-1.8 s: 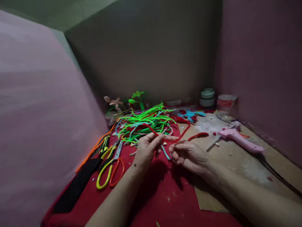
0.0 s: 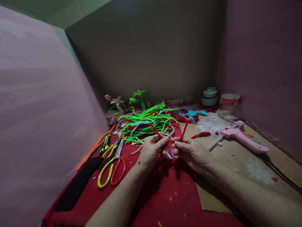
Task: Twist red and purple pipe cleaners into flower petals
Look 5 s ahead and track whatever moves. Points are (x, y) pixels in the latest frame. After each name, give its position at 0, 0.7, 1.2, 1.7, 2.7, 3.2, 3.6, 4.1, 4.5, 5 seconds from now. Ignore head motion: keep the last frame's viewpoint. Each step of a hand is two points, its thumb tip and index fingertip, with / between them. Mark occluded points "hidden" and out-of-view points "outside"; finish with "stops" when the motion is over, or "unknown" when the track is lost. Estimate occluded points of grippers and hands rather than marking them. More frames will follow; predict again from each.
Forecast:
left hand: (169, 138)/(171, 140) (163, 134)/(167, 136) (163, 134)/(167, 135) (164, 134)/(166, 136) (165, 134)/(166, 136) (171, 140)/(172, 141) (171, 139)/(172, 141) (172, 141)/(171, 140) (170, 139)/(172, 139) (167, 136)/(169, 139)
right hand: (175, 143)/(173, 141) (177, 140)/(175, 139) (177, 139)/(178, 140) (177, 140)/(177, 140) (179, 137)/(177, 137) (177, 139)/(176, 140) (177, 139)/(176, 139) (178, 138)/(177, 139) (178, 138)/(177, 139) (182, 134)/(180, 135)

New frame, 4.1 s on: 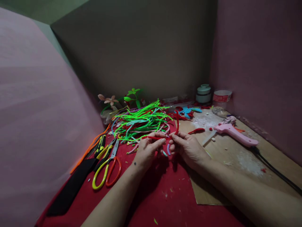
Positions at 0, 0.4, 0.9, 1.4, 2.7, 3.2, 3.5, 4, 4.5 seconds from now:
left hand: (166, 139)/(166, 137) (164, 137)/(167, 137) (161, 134)/(164, 137) (165, 137)/(166, 140) (169, 141)/(168, 140) (167, 139)/(173, 137) (168, 139)/(175, 138) (168, 140)/(173, 139) (168, 141)/(171, 142)
right hand: (171, 136)/(171, 137) (172, 135)/(172, 136) (176, 131)/(175, 132) (174, 135)/(175, 133) (168, 142)/(172, 142) (168, 142)/(169, 144) (166, 144)/(163, 143) (168, 146)/(166, 147) (168, 146)/(166, 148)

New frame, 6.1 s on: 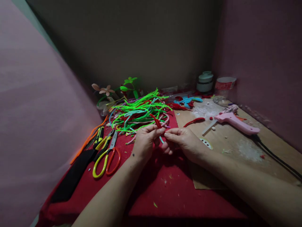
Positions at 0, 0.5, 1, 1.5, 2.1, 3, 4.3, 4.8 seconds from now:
red pipe cleaner: (160, 127) (163, 129) (164, 130) (165, 130) (168, 133) (164, 135) (168, 133) (165, 133)
left hand: (165, 129)/(163, 133) (167, 132)/(165, 135) (168, 134)/(164, 137) (164, 129)/(164, 131) (166, 133)/(167, 130) (164, 139)/(162, 144) (166, 135)/(165, 136) (162, 132)/(161, 135)
right hand: (164, 135)/(164, 141) (167, 136)/(164, 140) (165, 140)/(165, 142) (165, 137)/(167, 140) (166, 137)/(170, 140) (168, 141)/(171, 148) (168, 138)/(168, 144) (166, 137)/(169, 143)

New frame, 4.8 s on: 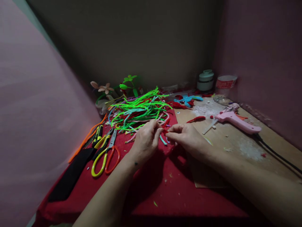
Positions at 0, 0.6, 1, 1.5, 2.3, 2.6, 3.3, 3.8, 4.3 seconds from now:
red pipe cleaner: (165, 132) (166, 131) (165, 132) (166, 134) (164, 136) (163, 135) (162, 135) (162, 137) (165, 138)
left hand: (162, 130)/(161, 133) (163, 132)/(165, 134) (163, 132)/(164, 134) (159, 132)/(163, 132) (160, 134)/(162, 135) (160, 134)/(160, 134) (158, 133)/(158, 133) (158, 135)/(159, 135) (164, 136)/(165, 136)
right hand: (166, 135)/(170, 141) (168, 135)/(168, 137) (166, 131)/(166, 137) (172, 134)/(166, 132) (167, 137)/(166, 136) (167, 135)/(167, 141) (166, 135)/(169, 143) (166, 130)/(167, 136) (164, 141)/(166, 146)

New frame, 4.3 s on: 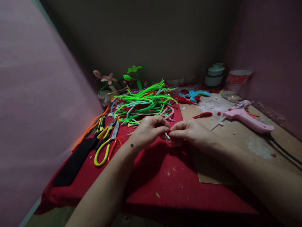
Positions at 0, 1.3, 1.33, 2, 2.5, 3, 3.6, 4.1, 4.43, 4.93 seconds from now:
red pipe cleaner: (170, 132) (172, 134) (172, 134) (172, 131) (171, 131) (172, 135) (171, 136) (169, 138) (168, 141) (181, 116)
left hand: (169, 130)/(171, 129) (173, 124)/(171, 126) (172, 125)/(171, 127) (172, 127)/(170, 130) (172, 124)/(170, 126) (172, 129)/(169, 133) (171, 130)/(168, 134) (167, 128)/(166, 133) (170, 131)/(167, 134) (173, 128)/(177, 124)
right hand: (169, 135)/(171, 139) (170, 134)/(169, 136) (170, 135)/(170, 137) (170, 135)/(173, 141) (170, 136)/(171, 140) (170, 142)/(173, 147) (168, 144)/(174, 150) (168, 143)/(169, 144) (168, 140)/(172, 144) (177, 120)/(179, 120)

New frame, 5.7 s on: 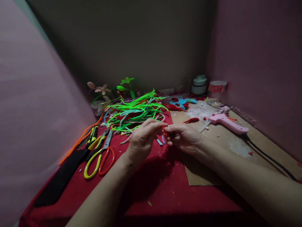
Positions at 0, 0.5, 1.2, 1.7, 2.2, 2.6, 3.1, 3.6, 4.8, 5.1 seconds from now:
left hand: (160, 131)/(168, 127) (161, 134)/(165, 135) (161, 140)/(162, 144) (161, 147)/(165, 147) (164, 140)/(165, 140) (164, 142)/(167, 134) (165, 134)/(163, 137) (165, 137)/(164, 128) (163, 132)/(163, 134) (167, 133)/(164, 136)
right hand: (166, 132)/(165, 131) (164, 136)/(168, 137) (166, 143)/(166, 140) (166, 145)/(168, 144) (165, 143)/(165, 143) (167, 144)/(167, 142) (165, 133)/(167, 133) unknown

